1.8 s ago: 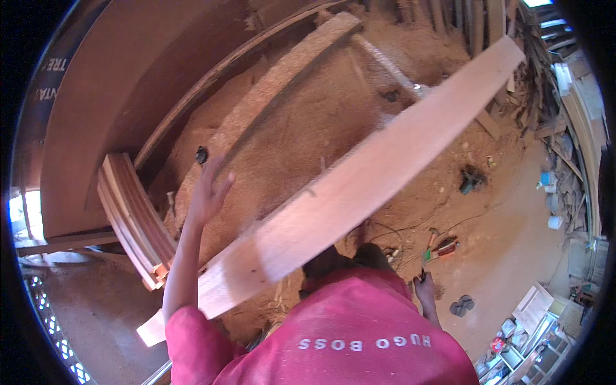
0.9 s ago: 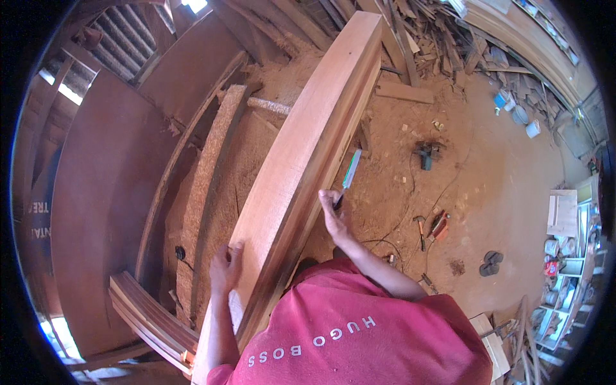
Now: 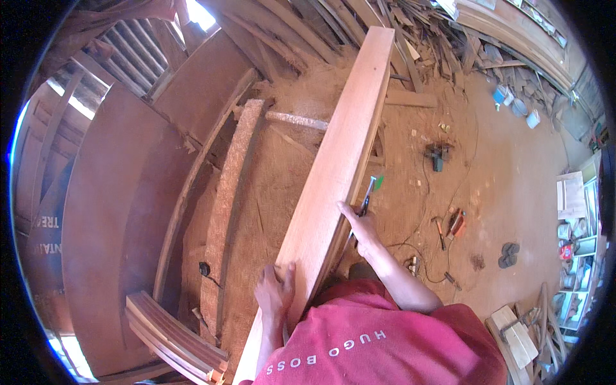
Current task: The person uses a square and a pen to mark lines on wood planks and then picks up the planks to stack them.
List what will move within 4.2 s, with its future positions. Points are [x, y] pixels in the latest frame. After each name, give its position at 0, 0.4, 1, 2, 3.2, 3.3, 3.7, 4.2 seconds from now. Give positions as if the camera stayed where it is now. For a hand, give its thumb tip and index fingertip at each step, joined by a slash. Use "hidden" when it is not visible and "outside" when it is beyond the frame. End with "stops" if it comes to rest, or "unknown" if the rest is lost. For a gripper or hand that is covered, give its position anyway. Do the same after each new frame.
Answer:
long reddish wooden plank: [318, 210] [343, 224] [328, 221] [313, 242] [321, 245] [321, 244] [318, 248] [316, 257]
steel try square with green handle: [368, 197] [387, 221] [364, 181] [291, 253] [282, 228] [280, 225] [283, 224] [293, 218]
black pen: [364, 207] [383, 228] [366, 212] [294, 254] [280, 226] [279, 223] [282, 221] [291, 218]
left hand: [293, 267]/[277, 275] [306, 297]/[283, 280] [302, 307]/[273, 276] [258, 350]/[228, 335] [264, 355]/[240, 334] [257, 346]/[243, 336] [244, 333]/[243, 339] [240, 329]/[238, 334]
right hand: [340, 205]/[343, 209] [356, 227]/[363, 234] [339, 222]/[347, 218] [309, 248]/[286, 239] [296, 241]/[295, 214] [293, 241]/[295, 211] [293, 241]/[296, 208] [308, 224]/[294, 204]

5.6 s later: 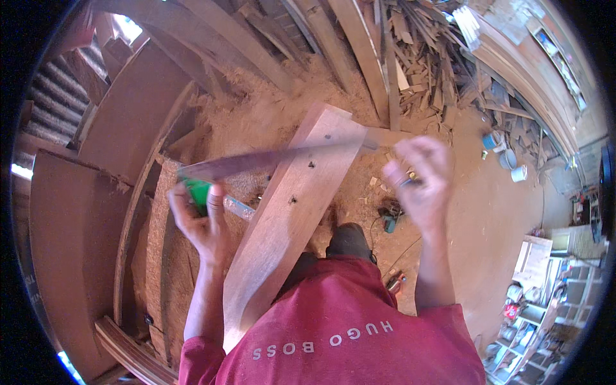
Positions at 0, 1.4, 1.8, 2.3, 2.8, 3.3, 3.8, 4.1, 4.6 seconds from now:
steel try square with green handle: [245, 162] [340, 84] [327, 91] [316, 146] [317, 142] [316, 144] [313, 147] [311, 149] [308, 141]
black pen: [409, 181] hidden [370, 114] [395, 149] [402, 104] [365, 107] [358, 106] stops
left hand: [218, 187]/[207, 186] [383, 158]/[365, 126] [353, 167]/[351, 138] [376, 192]/[364, 154] [376, 191]/[364, 152] [365, 178]/[365, 151] [362, 178]/[363, 155] [375, 188]/[361, 159] [371, 179]/[358, 148]
right hand: [388, 171]/[396, 156] [332, 108]/[336, 103] [347, 142]/[349, 144] [376, 172]/[379, 171] [408, 80]/[391, 100] [353, 118]/[356, 111] [347, 121]/[344, 109] stops

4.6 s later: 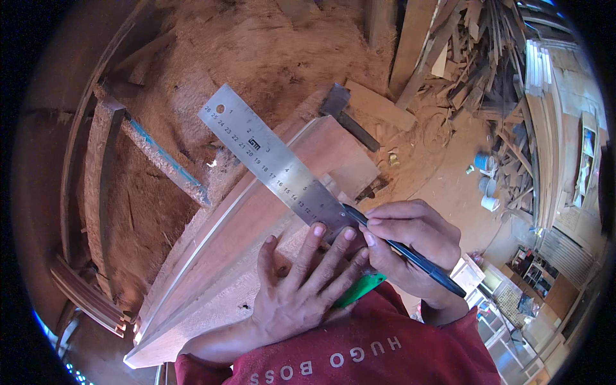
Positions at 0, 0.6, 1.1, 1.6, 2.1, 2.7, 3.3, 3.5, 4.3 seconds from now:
steel try square with green handle: [289, 180] [300, 194] [300, 195] [277, 225] [259, 223] [238, 241] [228, 254] [223, 259] [226, 254]
black pen: [404, 250] [407, 227] [422, 274] [467, 257] [409, 273] [333, 295] [301, 316] [281, 326] [268, 327]
left hand: [356, 299]/[362, 253] [356, 301]/[357, 249] [355, 302]/[351, 247] [326, 312]/[323, 264] [318, 323]/[313, 277] [286, 338]/[281, 307] [276, 347]/[267, 318] [269, 348]/[261, 322] [262, 343]/[259, 323]
right hand: [370, 239]/[376, 226] [390, 249]/[394, 246] [394, 265]/[401, 259] [445, 244]/[446, 238] [377, 268]/[382, 259] [307, 278]/[316, 271] [284, 298]/[290, 291] [259, 311]/[264, 307] [249, 310]/[254, 308]

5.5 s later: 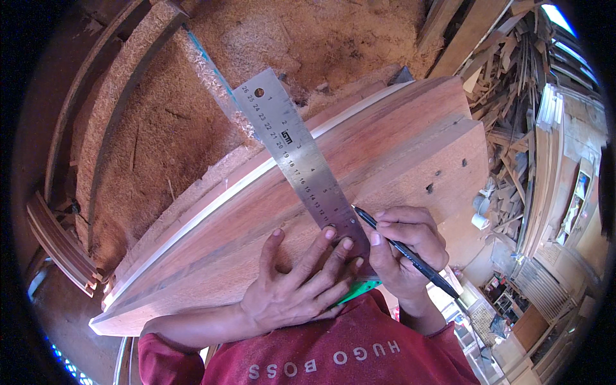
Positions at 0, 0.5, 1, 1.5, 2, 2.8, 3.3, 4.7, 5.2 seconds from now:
steel try square with green handle: [311, 178] [311, 178] [313, 178] [319, 174] [319, 175] [318, 177] [322, 178] [146, 358] [120, 327]
black pen: [406, 251] [398, 262] [421, 235] [415, 245] [412, 248] [411, 161] [415, 266] [366, 314] outside
right hand: [372, 233]/[385, 229] [373, 242]/[381, 239] [375, 212]/[387, 201] [383, 227]/[395, 221] [378, 230]/[391, 224] [368, 198]/[373, 192] [381, 244]/[391, 239] [347, 310]/[334, 302] outside/[253, 374]

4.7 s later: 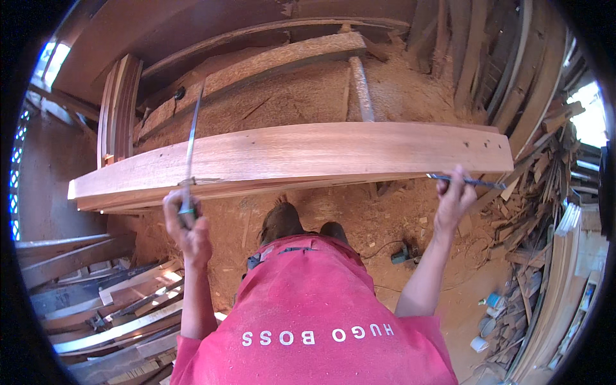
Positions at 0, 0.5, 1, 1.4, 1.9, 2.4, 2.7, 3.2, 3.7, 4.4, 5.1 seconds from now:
steel try square with green handle: [191, 159] [223, 111] [263, 155] [250, 158] [259, 155] [219, 110] [234, 144] [241, 149] [242, 151] [241, 147] [240, 145]
black pen: [466, 180] [400, 206] [254, 214] [240, 217] [250, 220] [200, 208] [252, 172] [252, 162] [252, 154] [253, 155] [263, 146]
left hand: [198, 216]/[184, 193] [205, 168]/[203, 129] [208, 207]/[221, 185] [191, 216]/[218, 190] [208, 210]/[234, 183] [207, 105]/[219, 96] [232, 141]/[236, 119] [231, 155]/[238, 126] [231, 156]/[237, 129] [232, 154]/[237, 129] [233, 148]/[239, 125]
right hand: [457, 168]/[445, 174] [399, 176]/[401, 162] [237, 204]/[240, 211] [228, 209]/[233, 213] [236, 210]/[239, 216] [214, 200]/[232, 207] [263, 168]/[259, 164] [248, 158]/[254, 154] [249, 154]/[252, 145] [250, 158]/[253, 146] [248, 153]/[249, 140]

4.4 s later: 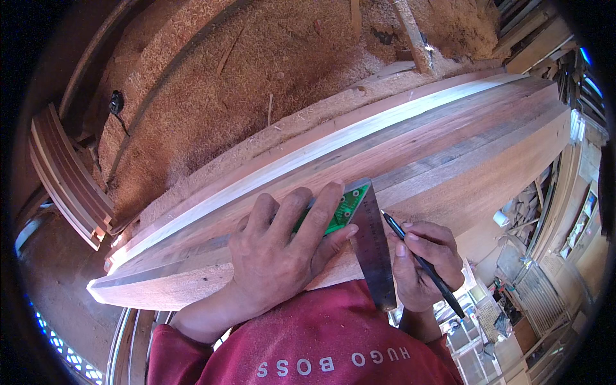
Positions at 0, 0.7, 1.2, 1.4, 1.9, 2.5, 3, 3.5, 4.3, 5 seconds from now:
steel try square with green handle: [369, 231] [370, 233] [367, 234] [354, 240] [363, 237] [363, 237] [361, 236] [359, 237] [324, 249] [321, 252]
black pen: [424, 263] [445, 254] [435, 292] [443, 272] [419, 266] [415, 265] [414, 266] [430, 273] [400, 279] [380, 281]
left hand: [345, 236]/[329, 187] [344, 228]/[333, 184] [342, 229]/[331, 185] [329, 233]/[314, 191] [338, 232]/[328, 186] [338, 232]/[328, 185] [338, 233]/[327, 186] [332, 233]/[319, 184] [300, 242]/[282, 202] [295, 251]/[275, 208]
right hand: [395, 245]/[407, 238] [394, 243]/[401, 235] [410, 272]/[418, 265] [418, 255]/[433, 247] [391, 248]/[409, 241] [385, 243]/[399, 237] [387, 241]/[399, 236] [392, 254]/[398, 244] [370, 259]/[384, 251] [351, 261]/[364, 256]

